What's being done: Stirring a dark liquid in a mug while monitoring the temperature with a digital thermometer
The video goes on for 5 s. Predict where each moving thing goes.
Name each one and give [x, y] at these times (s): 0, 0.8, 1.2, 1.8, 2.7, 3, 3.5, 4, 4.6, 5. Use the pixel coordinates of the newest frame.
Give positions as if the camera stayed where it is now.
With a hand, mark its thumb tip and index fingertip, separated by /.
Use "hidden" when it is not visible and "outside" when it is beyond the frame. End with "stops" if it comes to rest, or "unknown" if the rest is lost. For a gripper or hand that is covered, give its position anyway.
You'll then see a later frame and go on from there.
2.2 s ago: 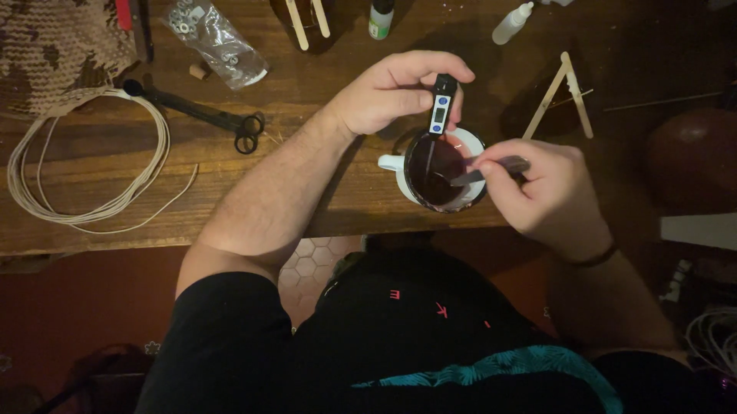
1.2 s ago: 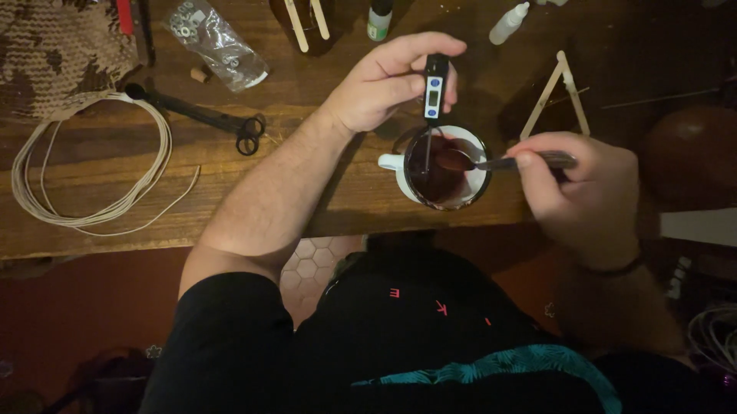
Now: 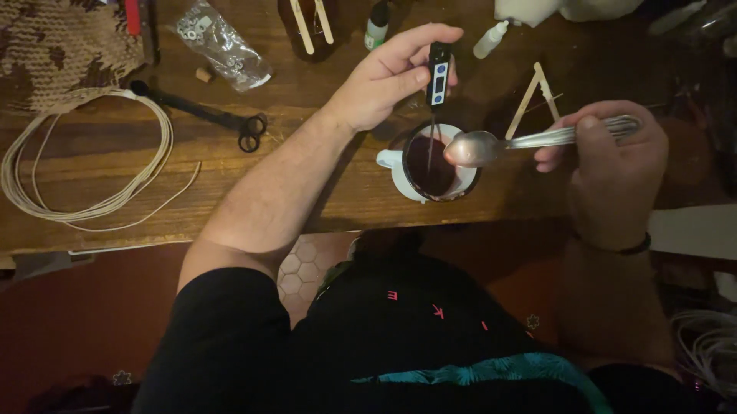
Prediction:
digital probe thermometer: [439, 85] [425, 80] [409, 59] [419, 64] [420, 63] [425, 62] [436, 71] [430, 73] [446, 96] [442, 104]
metal spoon: [539, 139] [479, 172] [486, 164] [550, 135] [554, 147] [523, 157] [472, 167] [472, 174] [480, 174] [487, 154]
left hand: [430, 74]/[455, 33] [413, 67]/[447, 27] [397, 46]/[413, 21] [407, 51]/[431, 11] [406, 53]/[434, 5] [412, 50]/[436, 1] [424, 63]/[445, 17] [418, 65]/[442, 15] [437, 88]/[458, 51] [436, 93]/[456, 70]
right hand: [583, 119]/[571, 127] [490, 161]/[483, 169] [530, 148]/[530, 150] [609, 115]/[606, 120] [601, 129]/[604, 140] [565, 141]/[556, 156] [491, 168]/[478, 170] [483, 170]/[474, 172] [488, 169]/[480, 170] [499, 151]/[490, 150]

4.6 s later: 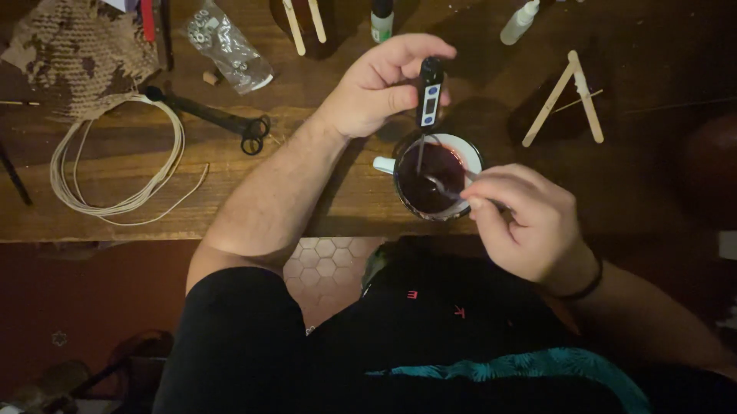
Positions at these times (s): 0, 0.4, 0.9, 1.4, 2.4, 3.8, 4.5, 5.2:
digital probe thermometer: [431, 106] [426, 115] [418, 118] [418, 115] [416, 116] [410, 126] stops
metal spoon: [465, 198] [476, 174] [460, 204] [468, 184] [475, 187] [466, 176] [457, 182] [466, 190]
left hand: [416, 99]/[448, 52] [415, 104]/[444, 75] [406, 104]/[442, 71] [408, 102]/[441, 67] [404, 105]/[435, 75] [397, 117]/[430, 87] stops
right hand: [476, 193]/[466, 193] [491, 171]/[480, 169] [471, 193]/[462, 198] [477, 169]/[468, 175] [489, 176]/[477, 174] [481, 169]/[471, 163] [463, 176]/[451, 174] [481, 180]/[468, 176]

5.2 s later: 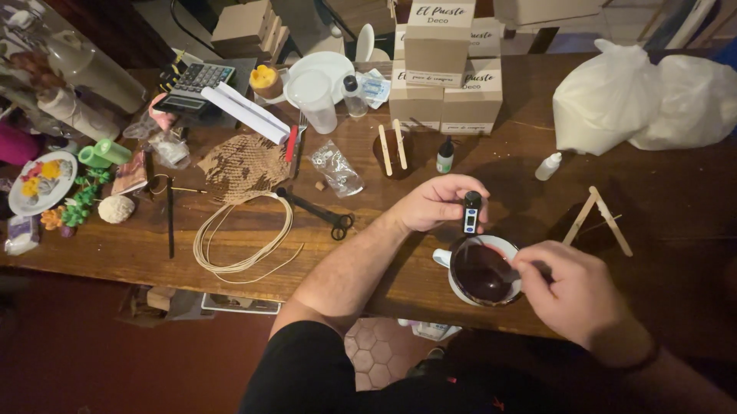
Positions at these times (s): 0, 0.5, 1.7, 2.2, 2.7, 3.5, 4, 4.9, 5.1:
metal spoon: [516, 274] [518, 271] [508, 270] [511, 272] [516, 262] [517, 266] [516, 259] [509, 259] [516, 266]
right hand: [527, 266]/[517, 263] [530, 263]/[521, 263] [517, 263]/[507, 268] [522, 264]/[511, 264] [532, 255]/[522, 255] [529, 256]/[519, 257] [531, 250]/[519, 250] [520, 252]/[508, 253] [529, 257]/[518, 259]

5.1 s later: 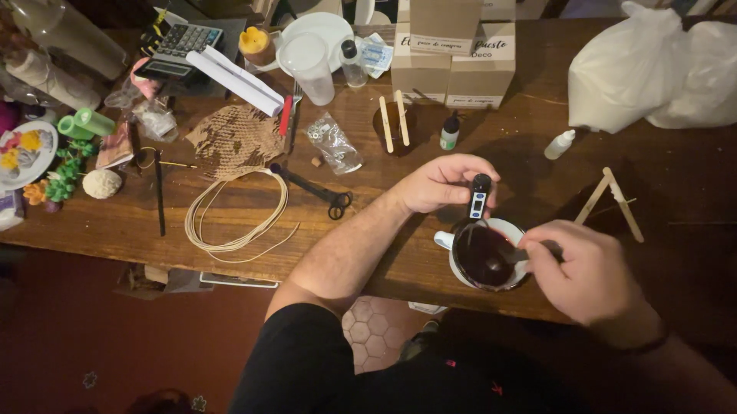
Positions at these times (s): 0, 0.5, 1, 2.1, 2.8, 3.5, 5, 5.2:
right hand: [538, 244]/[525, 246] [539, 238]/[528, 236] [534, 236]/[522, 238] [521, 255]/[513, 260] [529, 242]/[515, 242] [546, 237]/[533, 244] [529, 234]/[520, 237] [534, 242]/[524, 254]

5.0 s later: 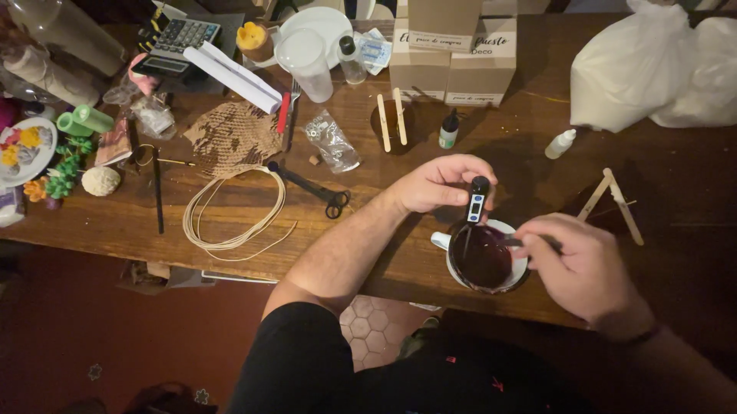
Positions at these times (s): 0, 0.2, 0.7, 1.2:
metal spoon: [517, 243] [522, 258] [527, 252] [529, 249]
right hand: [528, 236]/[518, 239] [533, 244]/[522, 256] [543, 239]/[529, 247] [544, 237]/[530, 244]

